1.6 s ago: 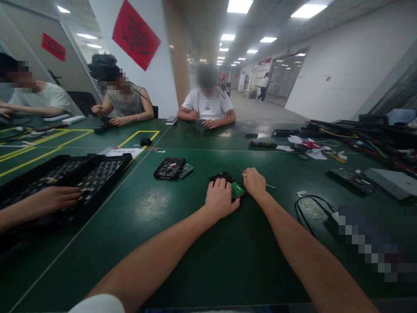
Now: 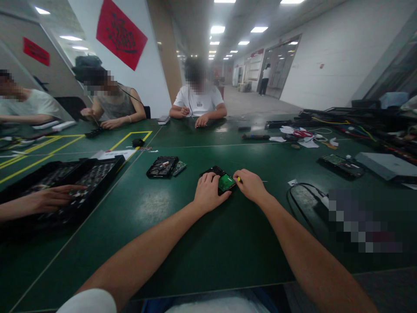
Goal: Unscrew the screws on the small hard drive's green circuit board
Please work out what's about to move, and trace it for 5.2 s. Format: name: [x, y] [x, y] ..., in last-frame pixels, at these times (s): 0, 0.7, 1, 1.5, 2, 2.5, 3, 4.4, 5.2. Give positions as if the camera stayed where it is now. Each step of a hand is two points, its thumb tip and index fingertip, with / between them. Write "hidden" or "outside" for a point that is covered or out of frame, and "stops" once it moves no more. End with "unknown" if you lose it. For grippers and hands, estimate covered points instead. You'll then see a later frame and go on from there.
yellow and black screwdriver: [247, 180] [247, 180] [246, 180] [246, 180] [245, 180] [245, 182] [246, 181] [246, 181] [248, 172]
right hand: [236, 178]/[235, 179] [237, 177]/[235, 178] [235, 179]/[235, 180] [235, 178]/[235, 179] [235, 178]/[235, 180] [236, 180]/[233, 180] [239, 181]/[233, 180] [238, 181]/[234, 181] [248, 171]/[240, 164]

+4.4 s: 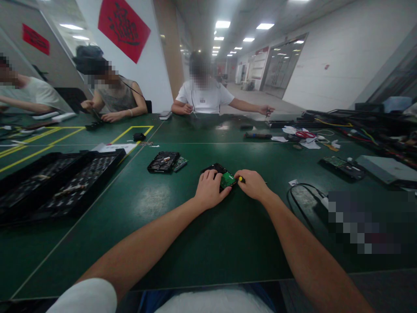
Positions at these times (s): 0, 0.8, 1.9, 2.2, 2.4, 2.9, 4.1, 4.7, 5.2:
yellow and black screwdriver: [247, 180] [250, 170] [254, 164] [249, 163] [248, 162] stops
right hand: [240, 180]/[235, 179] [249, 170]/[242, 163] [250, 165]/[259, 148] [246, 168]/[251, 148] [245, 166]/[254, 147] [241, 166]/[252, 148] [240, 166]/[246, 150] [240, 167]/[246, 148] [241, 166]/[248, 148]

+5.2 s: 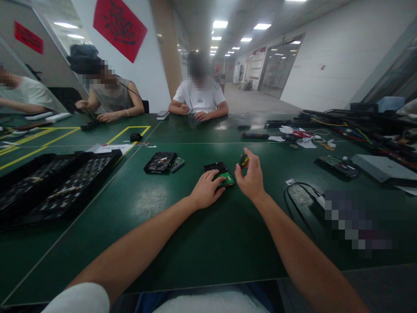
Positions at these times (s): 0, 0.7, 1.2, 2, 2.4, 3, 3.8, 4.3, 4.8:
right hand: [238, 166]/[245, 148] [238, 166]/[241, 149] [238, 166]/[244, 148] [237, 166]/[242, 150] [237, 166]/[243, 150] [238, 165]/[241, 151] [240, 165]/[244, 149] [239, 166]/[238, 152] [238, 166]/[239, 155]

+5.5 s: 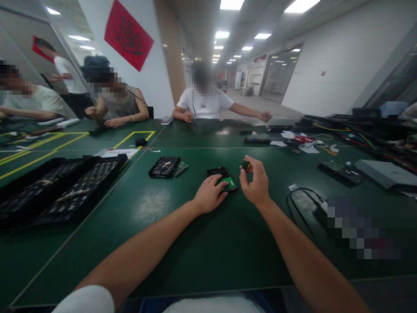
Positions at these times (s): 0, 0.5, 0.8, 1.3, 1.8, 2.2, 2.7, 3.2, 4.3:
yellow and black screwdriver: [244, 167] [235, 164] [234, 163] [235, 161] [236, 164] [232, 162] [233, 163] [234, 162] [234, 166]
right hand: [243, 170]/[245, 156] [235, 166]/[234, 154] [234, 152]/[235, 153] [233, 149]/[237, 150] [232, 152]/[233, 154] [229, 151]/[233, 154] [229, 152]/[233, 154] [232, 151]/[233, 153] [231, 157]/[230, 158]

